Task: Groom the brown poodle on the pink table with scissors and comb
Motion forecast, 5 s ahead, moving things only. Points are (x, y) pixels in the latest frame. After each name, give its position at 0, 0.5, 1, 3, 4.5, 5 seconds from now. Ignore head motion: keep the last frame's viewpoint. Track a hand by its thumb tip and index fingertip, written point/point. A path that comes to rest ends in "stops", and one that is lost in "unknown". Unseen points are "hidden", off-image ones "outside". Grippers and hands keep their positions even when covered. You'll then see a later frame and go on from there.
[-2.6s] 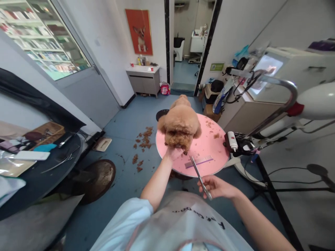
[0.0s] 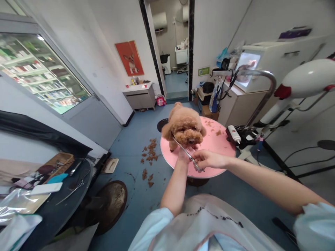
steel grooming scissors: (188, 155) (190, 154) (194, 156) (202, 171) (199, 141) (204, 142)
left hand: (185, 141)/(191, 143) (187, 138)/(191, 140) (186, 137)/(190, 140) (190, 147)/(190, 148) unknown
right hand: (198, 170)/(191, 167) (200, 167)/(193, 166) (208, 170)/(200, 169) (218, 185)/(214, 181) (199, 148)/(199, 144) (206, 151)/(205, 147)

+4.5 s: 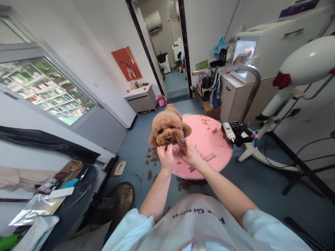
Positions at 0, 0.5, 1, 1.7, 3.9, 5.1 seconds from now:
brown poodle: hidden (169, 130) (168, 129) (166, 130) (160, 126) (171, 119)
purple metal comb: (205, 160) (205, 160) (205, 160) (205, 160) (198, 162) (206, 159)
right hand: (182, 152)/(183, 148) (188, 155)/(188, 151) (191, 154)/(189, 151) (184, 158)/(184, 153) (193, 148)/(191, 148) unknown

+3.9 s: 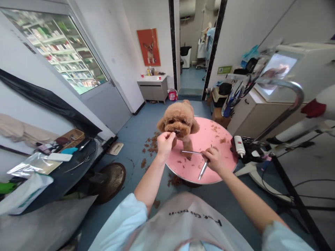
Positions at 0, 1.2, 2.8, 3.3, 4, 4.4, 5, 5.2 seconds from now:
steel grooming scissors: (195, 153) hidden (186, 136) (192, 139) (190, 138) (192, 135) (189, 136) (188, 138)
brown poodle: (178, 122) (195, 117) (203, 122) (207, 122) (207, 121) (204, 120) (203, 121) (202, 121)
purple metal comb: (204, 168) (224, 167) stops
left hand: (174, 133)/(174, 136) (184, 117)/(181, 121) (189, 122)/(186, 127) (194, 124)/(191, 128) (200, 120)/(197, 124) (199, 120)/(195, 124) (196, 121)/(194, 125) (194, 120)/(192, 124)

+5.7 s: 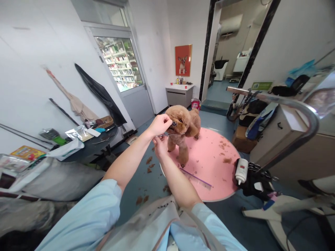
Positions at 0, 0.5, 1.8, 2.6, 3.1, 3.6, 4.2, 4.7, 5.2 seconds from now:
steel grooming scissors: (169, 135) (166, 137) (169, 158) (167, 144) (171, 142) (175, 157) (185, 168) (177, 161) (194, 176)
brown poodle: (182, 124) (181, 125) (178, 129) (177, 126) (176, 123) (173, 125) stops
left hand: (171, 122)/(169, 125) (167, 120)/(164, 123) (163, 137)/(164, 142) (163, 129)/(165, 134) (163, 125)/(165, 128) (165, 135)/(165, 137) (167, 136)/(167, 136) (171, 162)/(171, 165) (166, 152)/(166, 150)
right hand: (155, 136)/(160, 136) (156, 138)/(160, 137) (165, 163)/(167, 157) (164, 147)/(167, 143) (167, 145)/(169, 142) (170, 160)/(171, 156) (180, 176)/(183, 175) (178, 172)/(181, 165) (192, 187)/(192, 184)

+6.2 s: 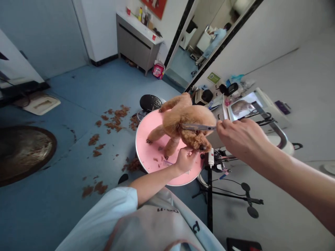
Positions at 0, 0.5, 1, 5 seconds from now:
steel grooming scissors: (200, 128) (207, 133) (220, 129) (203, 136)
brown poodle: hidden (188, 126) (192, 125) (150, 116)
right hand: (230, 134)/(224, 132) (231, 143)/(228, 142) (230, 141)/(227, 138) (194, 141)/(193, 142)

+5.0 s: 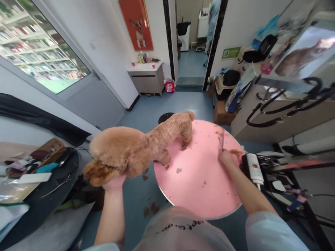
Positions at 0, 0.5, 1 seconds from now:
steel grooming scissors: (223, 142) (200, 119) (187, 126)
right hand: (213, 152)/(213, 153) (206, 124)/(206, 126) (197, 127)/(197, 128)

